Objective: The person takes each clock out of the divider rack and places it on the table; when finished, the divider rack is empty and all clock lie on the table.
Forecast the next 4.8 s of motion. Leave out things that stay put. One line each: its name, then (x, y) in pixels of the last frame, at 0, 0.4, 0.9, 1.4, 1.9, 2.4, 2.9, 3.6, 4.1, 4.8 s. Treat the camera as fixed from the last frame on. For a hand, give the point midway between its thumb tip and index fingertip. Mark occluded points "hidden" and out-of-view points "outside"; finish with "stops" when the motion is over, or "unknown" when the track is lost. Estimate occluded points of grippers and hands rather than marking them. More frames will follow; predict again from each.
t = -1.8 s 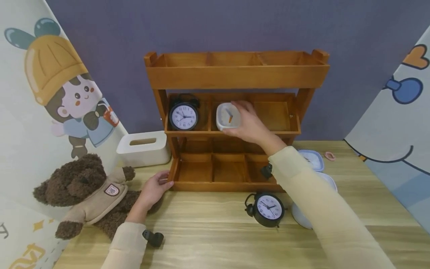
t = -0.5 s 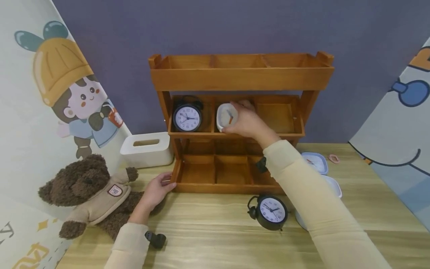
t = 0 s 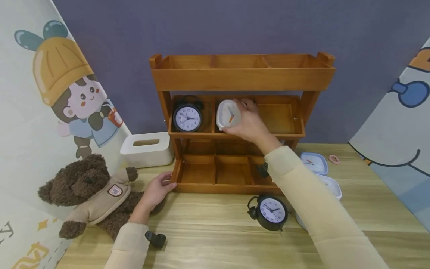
white square alarm clock with orange hand: (228, 114) (232, 113) (234, 139) (229, 172) (226, 198) (227, 210) stops
right hand: (230, 113) (233, 114) (233, 140) (229, 173) (225, 199) (225, 212) (226, 211) (225, 210) (225, 210) (221, 202)

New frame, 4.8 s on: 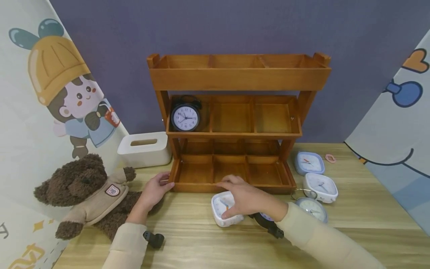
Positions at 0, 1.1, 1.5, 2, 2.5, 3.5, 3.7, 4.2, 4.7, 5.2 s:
black round twin-bell alarm clock: (185, 117) (185, 117) (185, 117) (184, 117) (184, 116) (186, 114) (186, 113) (184, 128) (187, 183) (189, 213)
right hand: (219, 201) (190, 122) (185, 117) (179, 116) (178, 114) (181, 111) (181, 109) (179, 126) (181, 183) (182, 214)

